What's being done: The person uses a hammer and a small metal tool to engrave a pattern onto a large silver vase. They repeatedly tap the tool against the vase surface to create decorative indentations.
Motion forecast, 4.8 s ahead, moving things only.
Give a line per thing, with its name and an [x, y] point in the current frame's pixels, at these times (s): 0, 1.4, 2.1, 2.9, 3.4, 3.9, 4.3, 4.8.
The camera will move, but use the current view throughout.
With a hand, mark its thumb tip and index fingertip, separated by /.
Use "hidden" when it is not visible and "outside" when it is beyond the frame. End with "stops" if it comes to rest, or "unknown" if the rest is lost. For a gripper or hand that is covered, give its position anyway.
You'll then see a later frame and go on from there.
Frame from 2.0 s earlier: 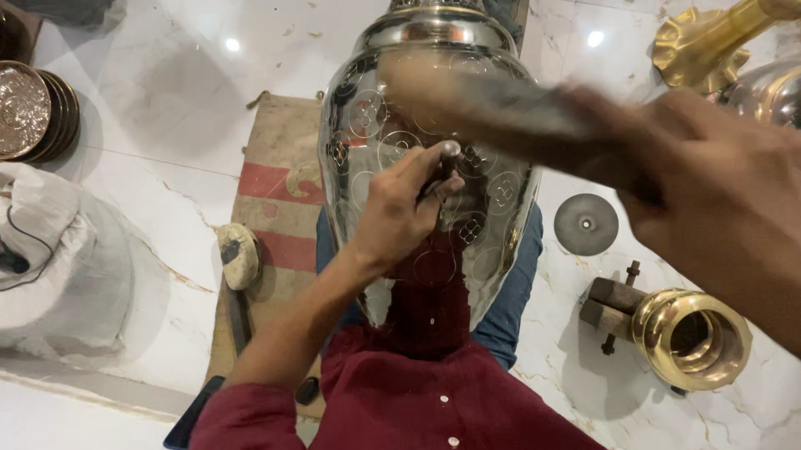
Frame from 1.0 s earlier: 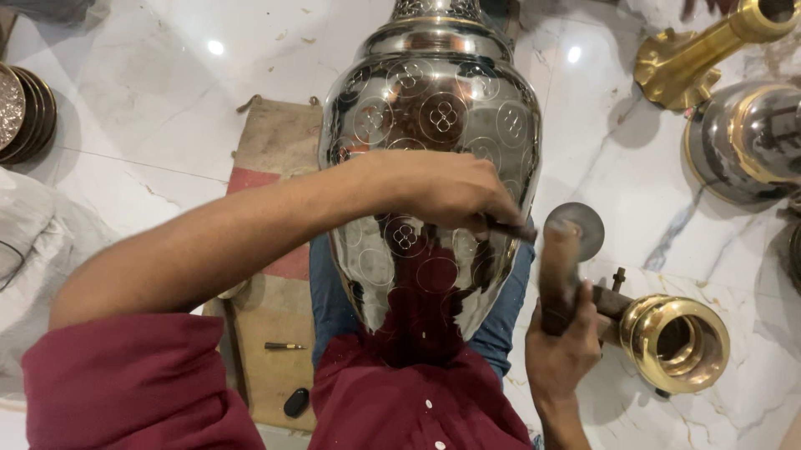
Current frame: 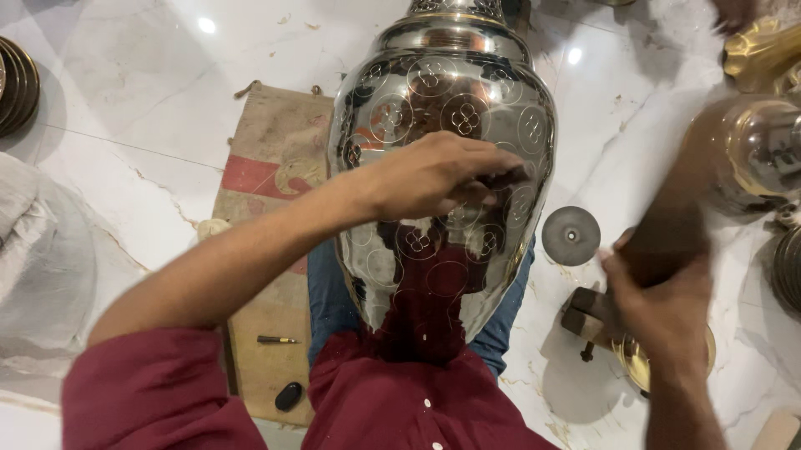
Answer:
flat wooden mallet stick: [666, 225] [578, 150] [551, 154] [643, 218] [643, 307] [583, 264] [563, 238] [579, 252]
small dark metal chisel: [503, 179] [420, 196] [434, 195] [510, 185] [524, 230] [260, 111] [287, 131] [315, 153]
left hand: [492, 200]/[529, 166] [443, 197]/[416, 180] [457, 187]/[447, 175] [498, 208]/[509, 185] [500, 239]/[543, 229] [274, 80]/[258, 69] [367, 136]/[369, 124] [326, 143]/[323, 121]
right hand: [606, 253]/[672, 211] [628, 193]/[569, 132] [614, 193]/[527, 122] [618, 265]/[645, 206] [560, 294]/[599, 281] [533, 272]/[572, 251] [536, 238]/[551, 217] [526, 211]/[509, 193]

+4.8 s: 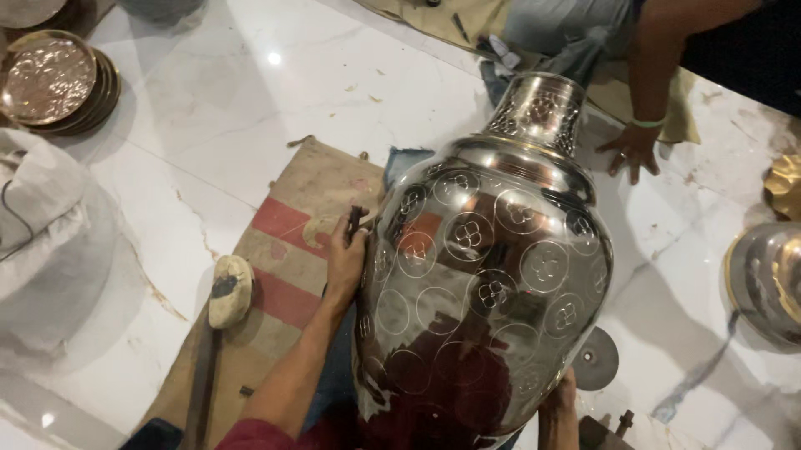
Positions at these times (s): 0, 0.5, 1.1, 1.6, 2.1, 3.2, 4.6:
large engraved silver vase: [482, 275] [472, 290] [465, 290] stops
flat wooden mallet stick: [600, 388] [617, 409] [588, 427] [657, 434] [559, 431] [580, 445] [553, 343]
small dark metal chisel: [353, 224] [307, 228] [505, 347] [495, 342] [414, 348] [526, 359] [427, 317]
left hand: [366, 217]/[368, 196] [322, 235]/[315, 216] [483, 365]/[532, 340] [483, 355]/[521, 341] [446, 336]/[430, 317] [494, 369]/[554, 359] [455, 332]/[444, 315]
right hand: [551, 330]/[535, 304] [559, 381]/[610, 367] outside/[607, 420] outside/[689, 402] outside/[472, 361] outside/[623, 440] [610, 401]/[532, 314]

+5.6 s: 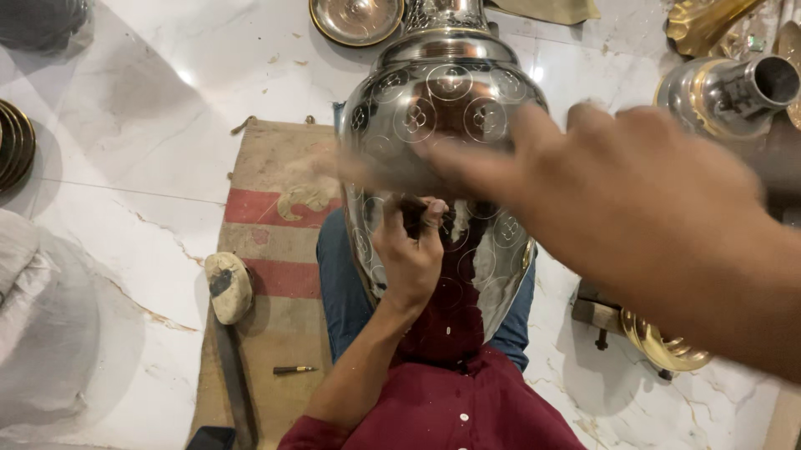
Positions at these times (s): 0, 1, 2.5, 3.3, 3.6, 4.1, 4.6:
flat wooden mallet stick: [551, 169] [673, 237] [605, 223] [525, 189] [542, 164] [583, 189] [677, 246]
small dark metal chisel: [413, 212] [508, 210] [469, 202] [414, 226] [416, 213] [434, 207] [497, 216]
left hand: [441, 204]/[424, 194] [490, 231]/[520, 199] [472, 220]/[486, 186] [444, 218]/[419, 207] [442, 211]/[424, 195] [456, 214]/[444, 189] [483, 236]/[509, 203]
right hand: [532, 174]/[432, 128] [594, 275]/[637, 240] [614, 258]/[630, 178] [578, 216]/[500, 173] [576, 194]/[499, 132] [606, 207]/[552, 140] [617, 265]/[654, 235]

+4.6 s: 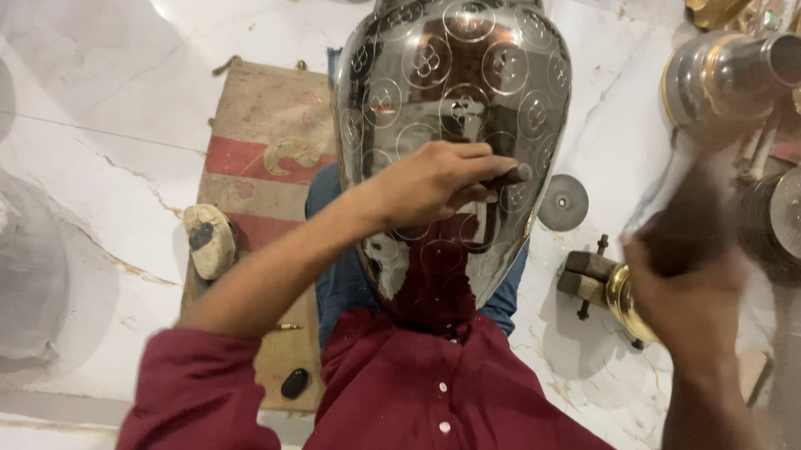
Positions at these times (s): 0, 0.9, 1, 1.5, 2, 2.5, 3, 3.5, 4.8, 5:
flat wooden mallet stick: [688, 219] [574, 255] [559, 259] [673, 237] [620, 118] [553, 129] [564, 130] [566, 135] [665, 264] [658, 295]
small dark metal chisel: [506, 177] [511, 172] [515, 178] [510, 177] [456, 148] [412, 181] [423, 175] [420, 182] [521, 199] [521, 218]
left hand: [488, 199]/[520, 164] [489, 194]/[532, 161] [490, 200]/[535, 166] [489, 197]/[531, 164] [465, 175]/[466, 134] [437, 181]/[421, 174] [452, 174]/[424, 156] [448, 173]/[426, 158] [500, 213]/[539, 190] [495, 217]/[539, 211]
right hand: [622, 236]/[667, 206] [544, 289]/[589, 246] [554, 280]/[595, 239] [592, 251]/[629, 232] [621, 177]/[623, 88] [565, 156]/[461, 119] [638, 161]/[561, 110] [569, 159]/[479, 91] [575, 276]/[597, 268] [569, 274]/[596, 275]

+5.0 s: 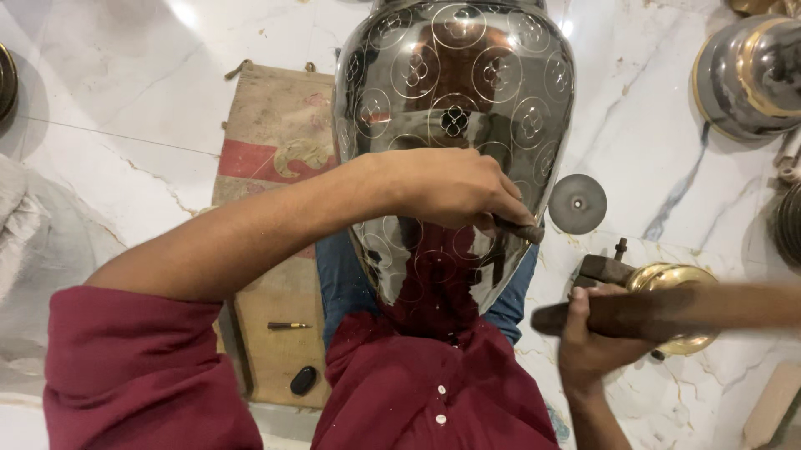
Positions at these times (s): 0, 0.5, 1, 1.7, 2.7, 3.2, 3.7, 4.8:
flat wooden mallet stick: [670, 310] [588, 258] [620, 224] [693, 149] [580, 239] [629, 212] [633, 128] [656, 67]
small dark metal chisel: [518, 229] [515, 93] [536, 136] [437, 180] [546, 142] [549, 153] [500, 119] [434, 145]
left hand: [491, 228]/[537, 222] [516, 124]/[531, 74] [516, 165]/[559, 125] [460, 166]/[445, 142] [523, 164]/[567, 132] [522, 168]/[568, 144] [504, 141]/[517, 102] [462, 141]/[437, 133]
right hand: [576, 285]/[604, 286] [546, 280]/[607, 239] [595, 255]/[652, 197] [669, 163]/[547, 114] [549, 266]/[608, 209] [591, 243]/[642, 203] [671, 182]/[650, 112] [632, 93]/[549, 42]

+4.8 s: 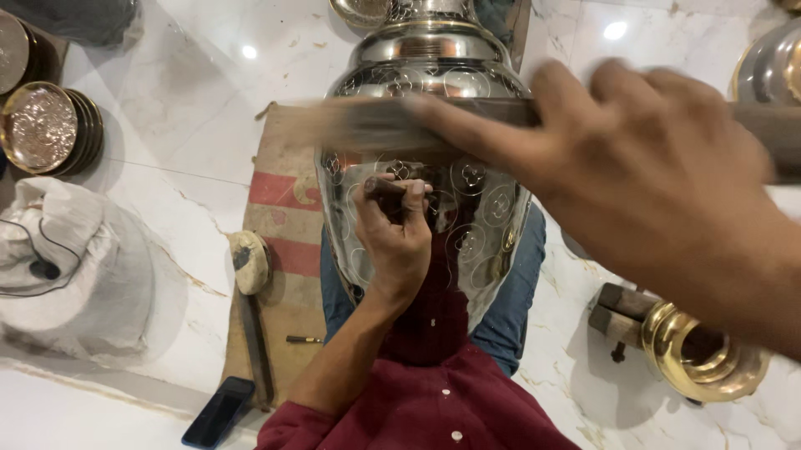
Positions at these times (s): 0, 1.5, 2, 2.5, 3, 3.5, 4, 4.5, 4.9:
flat wooden mallet stick: [551, 129] [608, 237] [635, 233] [586, 221] [502, 193] [563, 159] [548, 173] [613, 229] [613, 308]
small dark metal chisel: [392, 189] [478, 161] [493, 183] [477, 181] [391, 216] [404, 193] [416, 204] [498, 194] [511, 228]
left hand: [417, 184]/[395, 177] [483, 188]/[505, 150] [475, 206]/[510, 167] [467, 206]/[491, 171] [422, 205]/[405, 197] [433, 195]/[413, 171] [443, 197]/[427, 184] [482, 215]/[509, 179] [488, 241]/[528, 226]
right hand: [536, 151]/[446, 111] [579, 279]/[636, 218] [604, 268]/[634, 239] [610, 277]/[614, 206] [569, 224]/[471, 161] [600, 184]/[555, 119] [599, 212]/[532, 147] [614, 281]/[643, 213] [559, 303]/[616, 295]

